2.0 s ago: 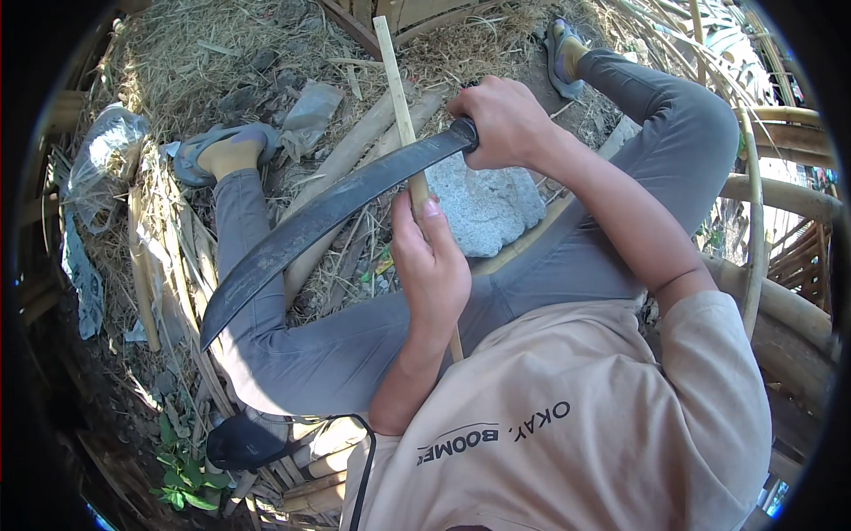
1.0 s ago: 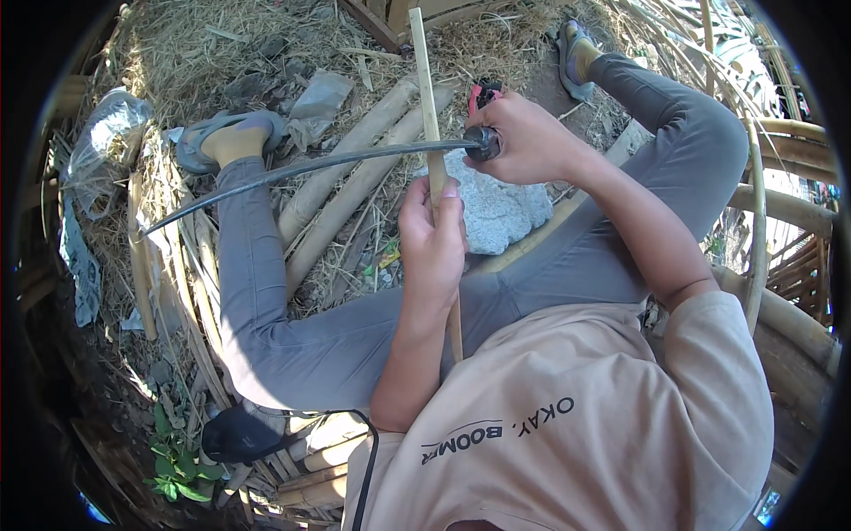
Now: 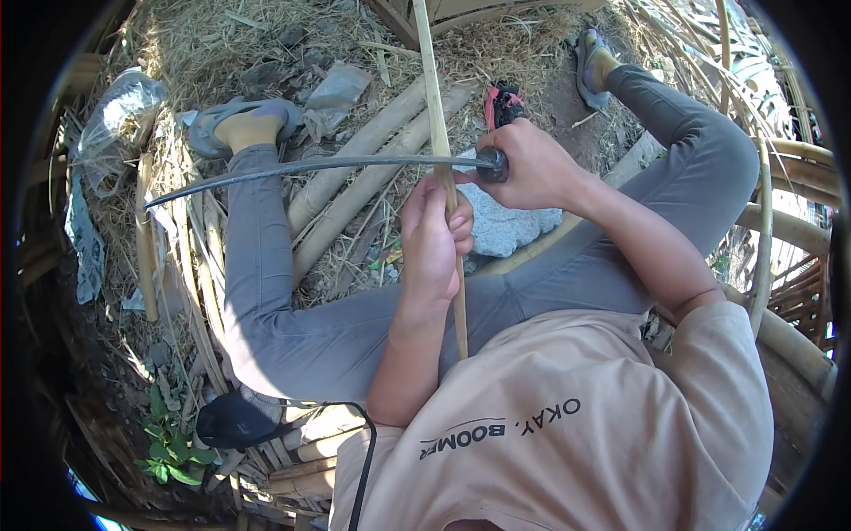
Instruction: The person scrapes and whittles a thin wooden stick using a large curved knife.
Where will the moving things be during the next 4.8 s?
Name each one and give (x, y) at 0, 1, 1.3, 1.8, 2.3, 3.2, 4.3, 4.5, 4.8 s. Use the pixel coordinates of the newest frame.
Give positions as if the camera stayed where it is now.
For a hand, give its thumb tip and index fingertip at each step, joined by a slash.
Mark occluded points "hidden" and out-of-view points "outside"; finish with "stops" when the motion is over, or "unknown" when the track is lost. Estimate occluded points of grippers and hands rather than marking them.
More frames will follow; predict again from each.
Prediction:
large curved knife: (339, 161) (343, 148) (348, 130) (357, 201) (362, 207) (380, 201) (595, 18) (432, 3) (340, 159)
thin wooden stick: (443, 162) (455, 167) (453, 168) (467, 179) (463, 169) (463, 162) (444, 151) (437, 159) (443, 165)
left hand: (435, 179)/(464, 180) (446, 177)/(474, 184) (446, 176)/(479, 181) (498, 200)/(492, 217) (510, 226)/(489, 217) (497, 218)/(481, 205) (483, 226)/(457, 215) (473, 221)/(448, 211) (488, 220)/(464, 211)
right hand: (480, 177)/(489, 166) (484, 161)/(498, 155) (483, 160)/(495, 152) (504, 175)/(500, 156) (504, 173)/(503, 152) (511, 146)/(499, 125) (575, 50)/(587, 56) (532, 98)/(539, 98) (499, 149)/(497, 137)

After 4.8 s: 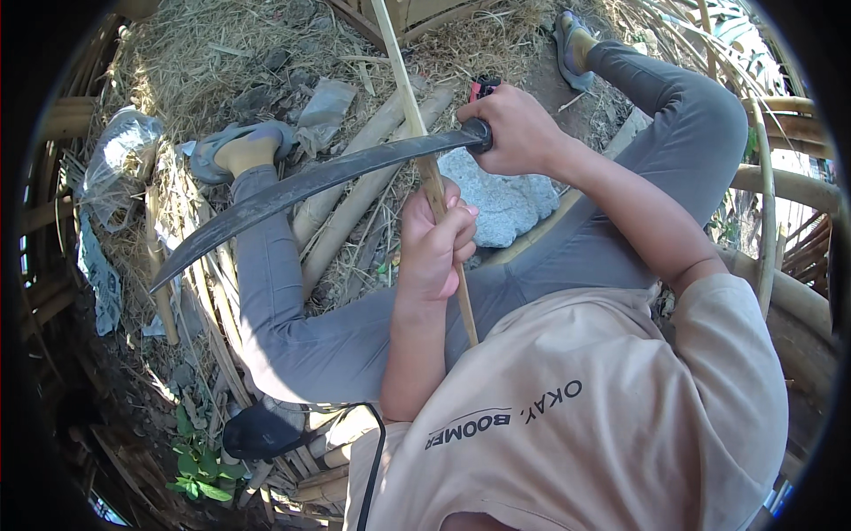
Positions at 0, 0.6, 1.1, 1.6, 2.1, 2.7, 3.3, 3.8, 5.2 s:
large curved knife: (332, 171) (472, 6) (319, 173) (347, 172) (528, 25) (327, 214) (337, 215) (369, 221) (348, 180)
thin wooden stick: (427, 165) (458, 162) (443, 169) (447, 175) (452, 169) (440, 176) (449, 170) (458, 175) (443, 177)
left hand: (476, 212)/(452, 205) (501, 221)/(473, 214) (487, 216)/(462, 210) (497, 225)/(468, 214) (495, 219)/(466, 212) (488, 211)/(460, 208) (496, 219)/(470, 207) (501, 220)/(479, 207) (488, 225)/(465, 212)
right hand: (481, 143)/(478, 131) (508, 76)/(514, 72) (481, 153)/(490, 143) (494, 137)/(495, 128) (507, 91)/(520, 92) (477, 162)/(484, 151) (489, 152)/(495, 140) (503, 148)/(505, 131) (488, 145)/(491, 137)

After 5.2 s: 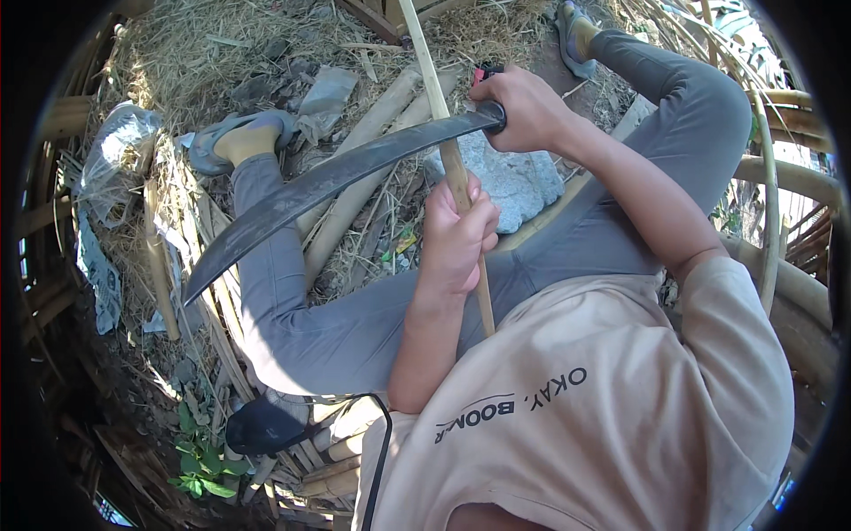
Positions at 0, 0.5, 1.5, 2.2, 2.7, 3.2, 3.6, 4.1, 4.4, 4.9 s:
large curved knife: (352, 165) (359, 96) (356, 167) (303, 169) (371, 38) (333, 122) (371, 145) (370, 141) (362, 150) (345, 72)
thin wooden stick: (451, 159) (437, 151) (446, 159) (424, 147) (444, 147) (428, 149) (446, 182) (436, 172) (435, 167) (440, 138)
left hand: (498, 208)/(474, 195) (487, 204)/(461, 194) (491, 200)/(470, 192) (476, 205)/(450, 198) (493, 204)/(468, 195) (473, 179)/(457, 183) (476, 174)/(465, 180) (463, 162)/(454, 176) (451, 155)/(453, 163) (425, 153)/(459, 155)
right hand: (495, 129)/(498, 121) (509, 104)/(502, 92) (498, 115)/(495, 101) (478, 154)/(470, 138) (501, 89)/(501, 77) (464, 127)/(480, 117) (487, 144)/(490, 132) (483, 145)/(491, 136) (470, 147)/(481, 139) (478, 112)/(496, 100)

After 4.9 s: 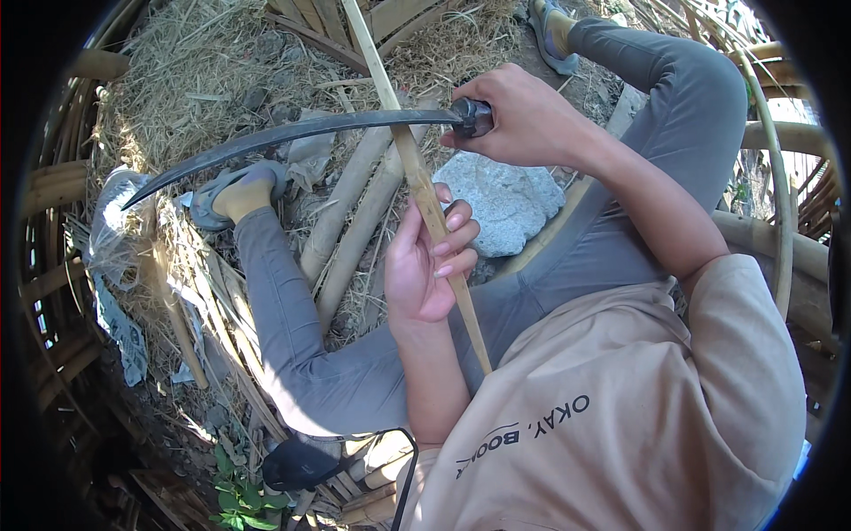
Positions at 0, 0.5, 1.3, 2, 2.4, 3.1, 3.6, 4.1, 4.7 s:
large curved knife: (312, 127) (327, 180) (329, 179) (330, 183) (323, 226) (304, 224) (294, 180) (324, 234) (334, 262)
thin wooden stick: (419, 179) (419, 183) (412, 203) (425, 203) (427, 195) (401, 191) (391, 192) (419, 199) (400, 200)
left hand: (407, 197)/(441, 195) (404, 205)/(428, 171) (390, 202)/(415, 185) (410, 194)/(432, 200) (414, 201)/(441, 209) (390, 213)/(426, 201) (383, 214)/(421, 203) (440, 207)/(449, 199) (430, 218)/(429, 203)
right hand: (454, 143)/(472, 126) (459, 166)/(473, 142) (460, 169)/(472, 148) (466, 173)/(472, 161) (467, 166)/(466, 153) (465, 157)/(462, 143) (447, 166)/(465, 154) (472, 179)/(467, 163) (457, 177)/(453, 157)

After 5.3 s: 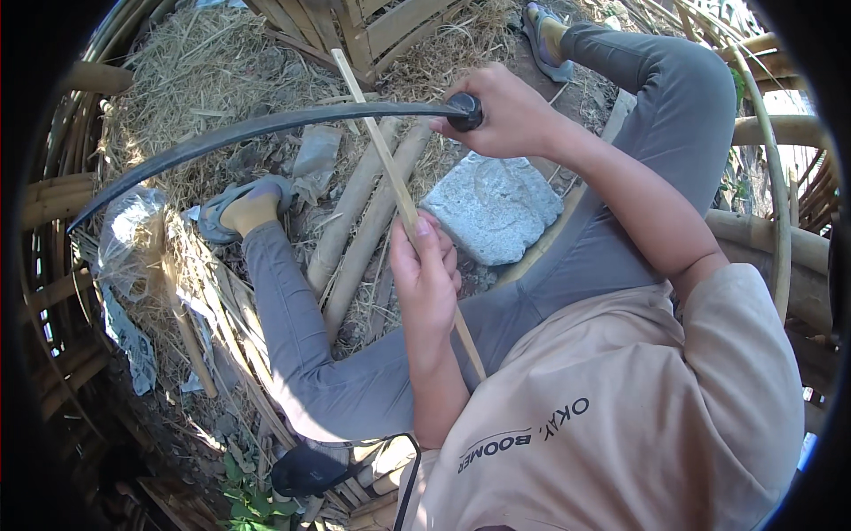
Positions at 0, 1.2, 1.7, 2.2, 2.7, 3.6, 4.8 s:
large curved knife: (279, 121) (325, 33) (323, 213) (335, 205) (327, 203) (326, 214) (333, 246)
thin wooden stick: (410, 216) (432, 209) (413, 219) (418, 218) (413, 216) (415, 216) (427, 216)
left hand: (423, 216)/(439, 223) (449, 235)/(458, 241) (430, 227)/(433, 233) (407, 220)/(435, 221) (399, 218)/(425, 225) (413, 224)/(418, 257) (427, 231)/(457, 258)
right hand: (441, 128)/(451, 118) (475, 72)/(477, 62) (471, 177)/(469, 165) (474, 169)/(464, 157) (472, 166)/(467, 153) (478, 164)/(464, 153) (473, 169)/(468, 155)

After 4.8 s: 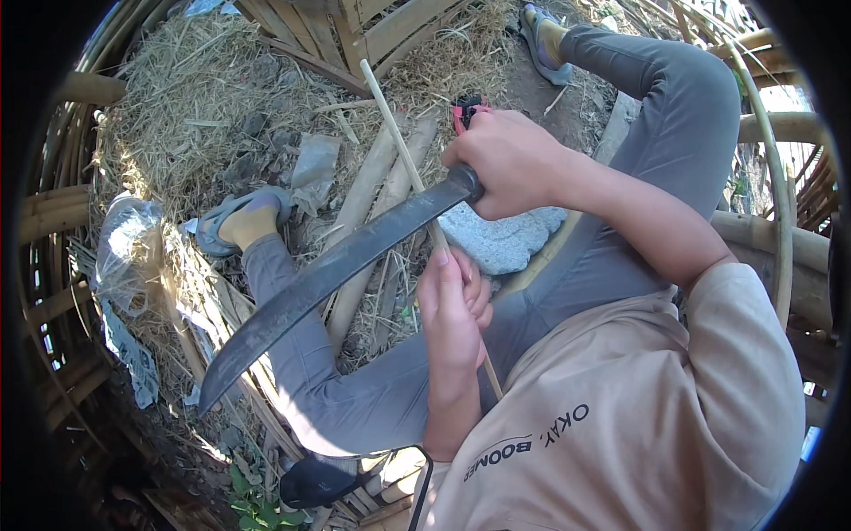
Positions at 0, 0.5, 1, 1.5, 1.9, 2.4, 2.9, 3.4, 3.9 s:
large curved knife: (339, 262) (329, 197) (344, 53) (317, 132) (320, 246) (334, 45) (319, 174) (348, 27) (370, 23)
thin wooden stick: (436, 231) (430, 226) (439, 226) (446, 230) (445, 227) (466, 218) (457, 219) (463, 215) (412, 228)
left hand: (437, 246)/(467, 273) (439, 254)/(468, 280) (436, 250)/(469, 275) (457, 257)/(485, 284) (451, 253)/(481, 281) (464, 244)/(490, 277) (454, 241)/(486, 269) (459, 244)/(490, 275) (388, 252)/(433, 293)
right hand: (481, 181)/(476, 167) (486, 143)/(482, 130) (499, 98)/(492, 87) (483, 119)/(478, 107) (483, 154)/(484, 146) (492, 91)/(492, 79) (483, 137)/(478, 123) (492, 79)/(487, 63) (468, 95)/(487, 93)

